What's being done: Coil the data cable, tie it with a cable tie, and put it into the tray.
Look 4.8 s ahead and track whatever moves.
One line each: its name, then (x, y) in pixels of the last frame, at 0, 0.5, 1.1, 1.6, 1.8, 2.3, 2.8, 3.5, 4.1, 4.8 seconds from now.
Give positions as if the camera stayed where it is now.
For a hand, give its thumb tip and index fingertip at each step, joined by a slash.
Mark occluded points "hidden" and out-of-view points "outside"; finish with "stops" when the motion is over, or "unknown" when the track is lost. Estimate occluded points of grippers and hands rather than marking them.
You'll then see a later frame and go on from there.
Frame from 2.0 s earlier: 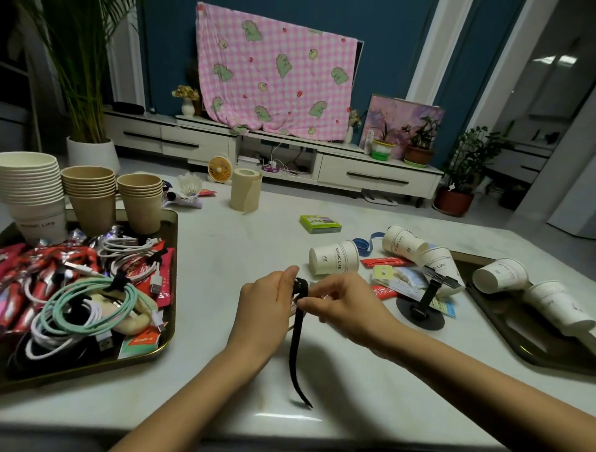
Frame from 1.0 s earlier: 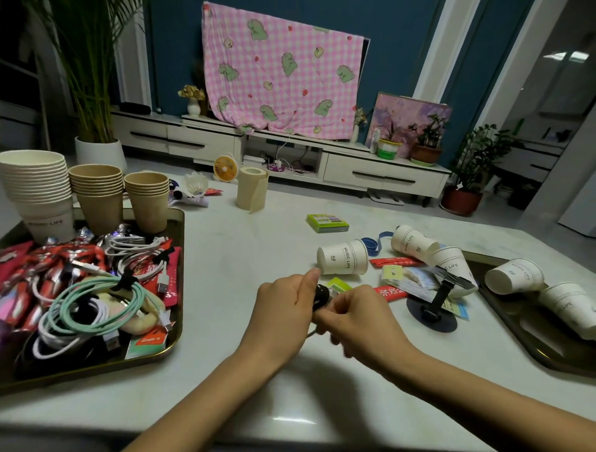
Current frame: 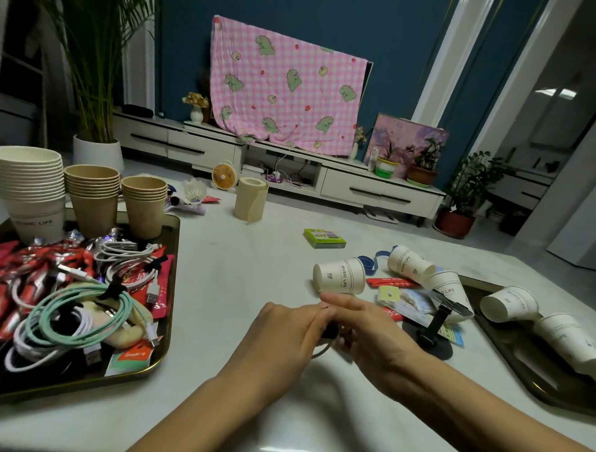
coiled white data cable: (322, 347) (322, 353) (315, 351) (295, 339) (295, 336) (302, 344) (309, 351) (309, 373) (322, 354) (322, 353)
black cable tie: (330, 330) (327, 320) (323, 306) (293, 306) (298, 305) (305, 318) (311, 324) (322, 336) (325, 340) (320, 325)
left hand: (331, 311)/(349, 326) (329, 305)/(329, 346) (303, 297)/(306, 339) (280, 274)/(292, 315) (285, 270)/(290, 315) (293, 277)/(300, 321) (302, 284)/(303, 331) (310, 298)/(310, 341) (325, 309)/(329, 339) (324, 328)/(321, 348)
right hand: (314, 316)/(311, 296) (327, 310)/(324, 282) (326, 283)/(321, 290) (295, 330)/(289, 321) (290, 337)/(290, 337) (307, 322)/(310, 313) (308, 332)/(315, 320) (315, 334)/(299, 298) (309, 323)/(302, 316) (304, 312)/(301, 334)

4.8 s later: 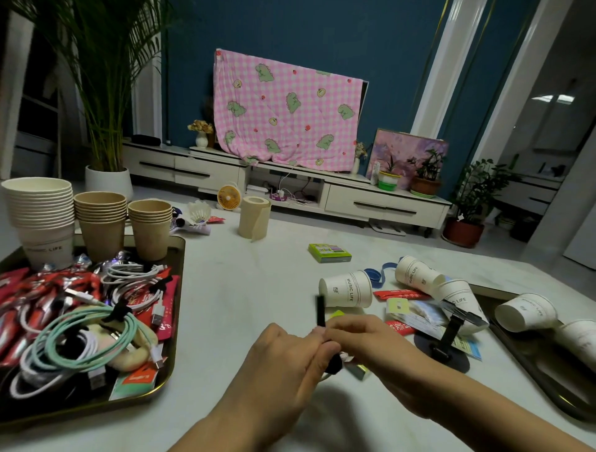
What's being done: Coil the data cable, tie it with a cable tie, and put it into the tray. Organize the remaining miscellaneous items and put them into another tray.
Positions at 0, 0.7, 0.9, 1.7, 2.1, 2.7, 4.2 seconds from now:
coiled white data cable: (330, 369) (319, 383) (311, 388) (300, 370) (236, 357) (115, 258) hidden
black cable tie: (326, 340) (322, 345) (308, 347) (304, 336) (246, 322) (133, 237) hidden
white paper cup: (346, 290) (346, 290) (346, 290) (346, 290) (346, 290) (346, 290) (224, 201)
left hand: (330, 343)/(328, 365) (300, 310)/(316, 361) (289, 311)/(304, 361) (284, 298)/(298, 339) (221, 281)/(237, 312) (80, 243)/(106, 231) (161, 244)/(175, 237)
right hand: (309, 327)/(306, 350) (315, 338)/(304, 337) (309, 350)/(285, 340) (294, 344)/(296, 337) (229, 334)/(216, 313) (118, 232)/(119, 234) (215, 185)/(215, 185)

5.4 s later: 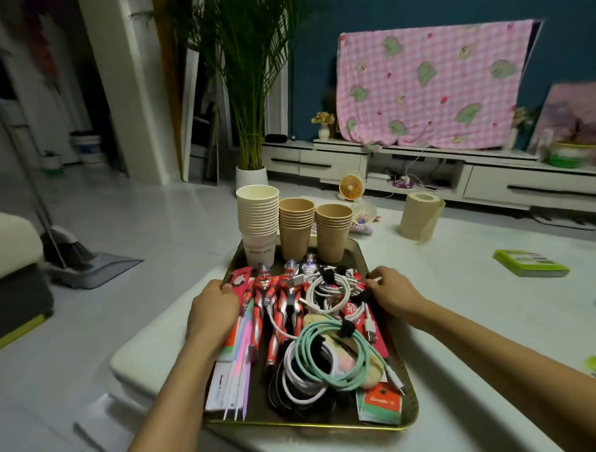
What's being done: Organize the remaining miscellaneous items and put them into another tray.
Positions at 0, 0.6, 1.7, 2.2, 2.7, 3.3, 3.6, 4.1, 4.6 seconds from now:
dark gold-rimmed tray of items: (305, 340) (440, 387) (551, 415) stops
white paper cup: outside outside outside (498, 162) (442, 213) stops
white paper cup: outside outside outside outside outside outside outside (519, 188) (490, 231)
left hand: (222, 283)/(228, 290) (334, 292)/(336, 308) (419, 297)/(409, 317) (407, 301)/(405, 315) (405, 298)/(391, 287) (426, 311)/(413, 304) (441, 309)/(428, 308) (441, 309)/(431, 301) (439, 298)/(427, 289)
right hand: (367, 277)/(368, 280) (504, 322)/(517, 335) outside (526, 162)/(523, 152) (501, 219)/(488, 196) outside outside (553, 177)/(541, 175) (521, 223)/(510, 207)

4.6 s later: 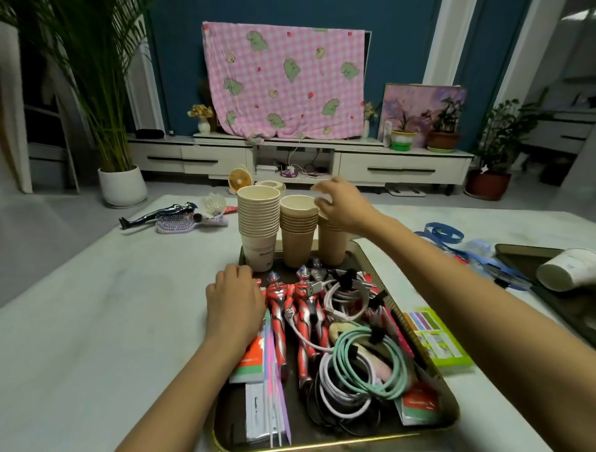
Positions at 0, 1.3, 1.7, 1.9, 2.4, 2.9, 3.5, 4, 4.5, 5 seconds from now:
white paper cup: (567, 270) (521, 196) (334, 172) (303, 197) (296, 202) stops
white paper cup: outside outside outside outside outside outside (429, 248) (355, 173) (329, 209) (329, 209)
left hand: (253, 273)/(249, 267) (369, 282)/(373, 278) (350, 269)/(353, 263) (347, 267)/(350, 259) (356, 271)/(358, 263) (384, 291)/(386, 285) (375, 241)/(382, 234) (268, 222)/(275, 217) (235, 286)/(220, 289) (239, 307)/(228, 305)
right hand: (314, 197)/(310, 185) (538, 192)/(528, 194) (345, 164)/(343, 166) (314, 197)/(308, 196) (482, 215)/(474, 210) outside (389, 278)/(375, 202) (359, 176)/(365, 166) (361, 213)/(363, 208) (403, 293)/(407, 299)

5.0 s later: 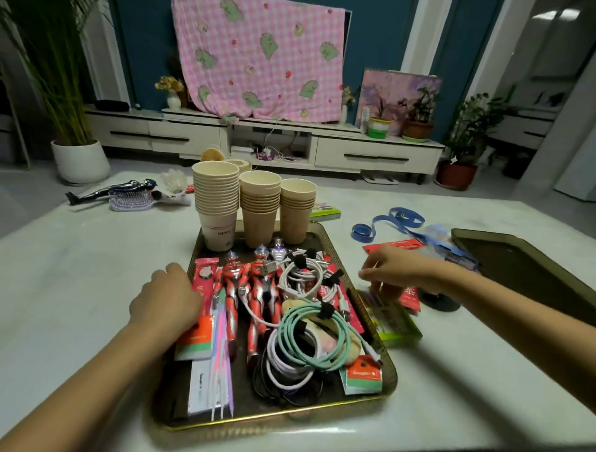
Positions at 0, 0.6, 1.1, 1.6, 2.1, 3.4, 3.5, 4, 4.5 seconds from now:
dark gold-rimmed tray of items: (273, 326) (247, 319) (94, 323) (84, 318) (71, 311) (60, 315) stops
white shuttlecock: (173, 182) (173, 182) (173, 182) (173, 182) (173, 182) (152, 218) (161, 218) stops
green box: (324, 212) (324, 212) (324, 212) (324, 212) (324, 212) (324, 212) (324, 212) (305, 211) (319, 210)
left hand: (191, 286)/(179, 284) (164, 284)/(150, 296) outside outside outside outside outside outside outside
right hand: (358, 273)/(362, 278) (325, 273)/(327, 284) (212, 265)/(211, 276) (196, 259)/(195, 270) (175, 239)/(185, 249) (151, 233)/(131, 233) (169, 211)/(151, 214) (298, 219)/(306, 201) (299, 218)/(305, 209)

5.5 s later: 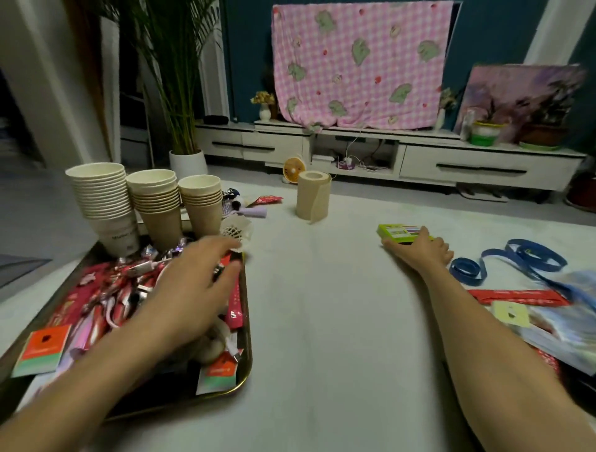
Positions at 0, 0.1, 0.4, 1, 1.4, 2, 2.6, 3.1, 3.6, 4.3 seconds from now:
green box: (400, 233) (399, 232) (294, 205) outside (7, 383) (15, 387) stops
green box: (496, 376) (496, 376) (496, 376) (496, 376) (496, 376) (496, 376) (479, 392) (191, 283) (2, 354) outside
left hand: (237, 254)/(241, 235) (306, 274)/(313, 248) (230, 254)/(237, 235) outside/(7, 276) (20, 308)/(46, 294) (272, 282)/(291, 269) (401, 328)/(413, 313) (160, 250)/(168, 221) outside/(11, 324) (223, 274)/(232, 251)
right hand: (385, 239)/(422, 230) (384, 235)/(417, 231) (288, 212)/(305, 196) outside/(24, 285) (5, 393)/(29, 330) (357, 279)/(361, 271) (444, 397)/(451, 343) (164, 272)/(197, 233) outside/(49, 286) (311, 267)/(315, 239)

